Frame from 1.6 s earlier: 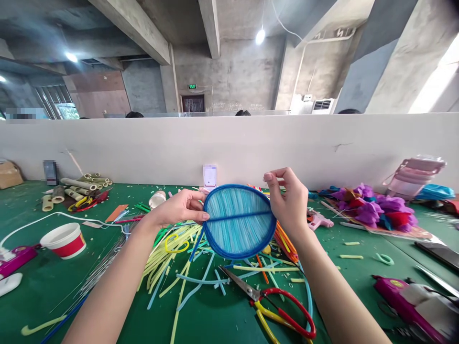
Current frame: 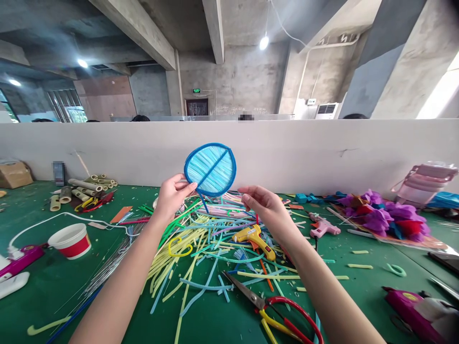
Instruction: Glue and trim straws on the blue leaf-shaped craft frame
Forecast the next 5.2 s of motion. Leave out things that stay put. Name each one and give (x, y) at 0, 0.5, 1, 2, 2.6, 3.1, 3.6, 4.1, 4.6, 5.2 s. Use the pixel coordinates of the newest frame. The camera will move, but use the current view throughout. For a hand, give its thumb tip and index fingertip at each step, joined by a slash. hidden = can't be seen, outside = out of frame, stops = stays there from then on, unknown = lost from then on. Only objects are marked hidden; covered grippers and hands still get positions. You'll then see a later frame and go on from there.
blue leaf-shaped craft frame: (210, 170) (213, 173) (225, 190) (231, 186) (239, 189) (236, 189) (235, 191) (202, 210) (183, 201) (188, 200)
scissors with red and yellow handles: (267, 310) (267, 310) (267, 310) (267, 310) (267, 310) (267, 310) (267, 310) (261, 306) (279, 277) (243, 254)
left hand: (200, 183)/(195, 179) (201, 185)/(197, 182) (209, 191)/(205, 170) (225, 196)/(223, 196) (230, 202)/(232, 204) (223, 197)/(223, 201) (216, 195)/(201, 181) (209, 220)/(205, 220) (193, 212)/(194, 212) (197, 214)/(198, 207)
right hand: (242, 194)/(241, 196) (242, 190)/(248, 211) (235, 198)/(233, 201) (238, 194)/(235, 202) (231, 197)/(234, 206) (235, 196)/(235, 206) (251, 197)/(247, 200) (285, 311)/(267, 294) (281, 303)/(272, 277) (244, 265)/(244, 246)

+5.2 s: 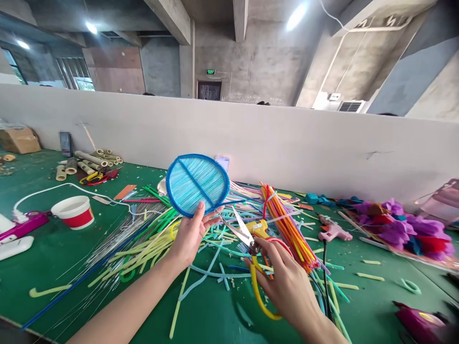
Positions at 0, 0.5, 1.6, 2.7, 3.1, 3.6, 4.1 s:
blue leaf-shaped craft frame: (197, 185) (211, 191) (226, 204) (229, 210) (212, 193) (222, 191) (200, 183)
scissors with red and yellow handles: (256, 252) (255, 252) (255, 252) (254, 253) (272, 247) (276, 258) (243, 288)
left hand: (206, 202)/(207, 194) (211, 205)/(217, 202) (218, 211)/(233, 223) (216, 214)/(233, 220) (213, 211)/(223, 207) (214, 217)/(220, 204) (190, 194)/(195, 188)
right hand: (251, 261)/(253, 242) (252, 264)/(253, 240) (256, 261)/(255, 241) (259, 262)/(255, 251) (261, 254)/(268, 236) (264, 256)/(272, 248) (253, 288)/(240, 283)

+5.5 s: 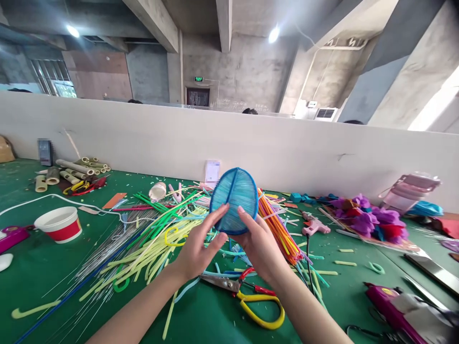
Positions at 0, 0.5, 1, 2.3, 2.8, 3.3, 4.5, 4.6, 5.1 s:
blue leaf-shaped craft frame: (234, 201) (235, 218) (226, 239) (206, 235) (196, 224) (205, 239) (218, 303) stops
yellow hot glue gun: (249, 229) (249, 229) (249, 229) (249, 229) (248, 229) (273, 216) (252, 222) (249, 223) (247, 225)
left hand: (222, 232)/(226, 208) (195, 206)/(194, 212) (203, 209)/(213, 215) (190, 208)/(200, 215) (184, 208)/(195, 210) (197, 209)/(203, 214) (225, 242)/(225, 253) stops
right hand: (240, 207)/(233, 203) (249, 221)/(243, 213) (240, 225)/(234, 224) unknown

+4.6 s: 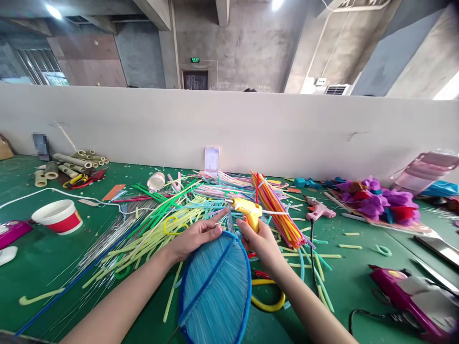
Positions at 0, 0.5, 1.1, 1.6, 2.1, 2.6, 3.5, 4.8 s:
blue leaf-shaped craft frame: (215, 290) (216, 290) (210, 248) (215, 251) (214, 251) (213, 250) (212, 245) (210, 242)
yellow hot glue gun: (247, 209) (245, 211) (274, 202) (266, 207) (257, 211) (255, 210) (257, 210) (261, 210)
left hand: (224, 230)/(225, 242) (224, 228)/(226, 241) (209, 209)/(209, 212) (211, 208)/(209, 219) (211, 208)/(209, 219) (210, 208)/(206, 219) (206, 206)/(205, 216) (203, 204)/(203, 212)
right hand: (238, 218)/(244, 229) (236, 219)/(241, 230) (257, 210)/(267, 218) (256, 216)/(265, 223) (255, 222)/(261, 226) (255, 223)/(260, 226) (257, 222)/(262, 228) (251, 218)/(263, 224)

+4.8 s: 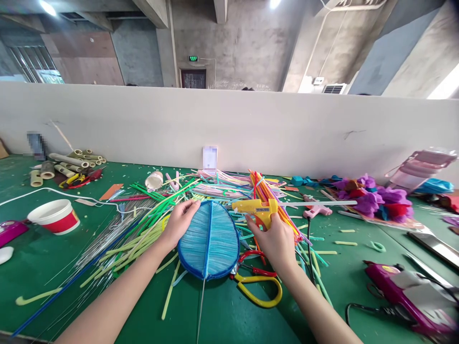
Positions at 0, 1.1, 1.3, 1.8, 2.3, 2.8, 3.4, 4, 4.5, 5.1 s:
blue leaf-shaped craft frame: (209, 240) (208, 239) (208, 238) (207, 235) (206, 232) (205, 229) (205, 228) (204, 229) (204, 228) (202, 226)
left hand: (201, 202)/(201, 210) (200, 202)/(200, 210) (199, 201)/(199, 209) (197, 199)/(195, 210) (194, 198)/(195, 205) (193, 196)/(192, 206) (192, 196)/(192, 205) (192, 196)/(194, 204) (191, 196)/(193, 203) (189, 195)/(188, 205)
right hand: (249, 216)/(261, 222) (257, 220)/(261, 224) (258, 220)/(262, 225) (258, 219)/(262, 225) (258, 220)/(261, 222) (258, 219)/(261, 223) (253, 216)/(264, 220) (256, 219)/(261, 219) stops

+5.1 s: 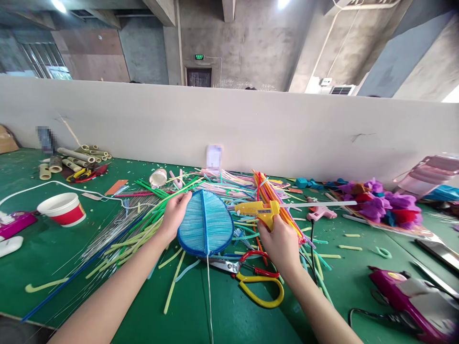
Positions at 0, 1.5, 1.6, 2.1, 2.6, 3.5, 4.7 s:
left hand: (193, 193)/(192, 203) (189, 190)/(189, 197) (188, 189)/(189, 196) (193, 193)/(192, 201) (192, 192)/(191, 198) (188, 190)/(189, 197) (185, 189)/(186, 195)

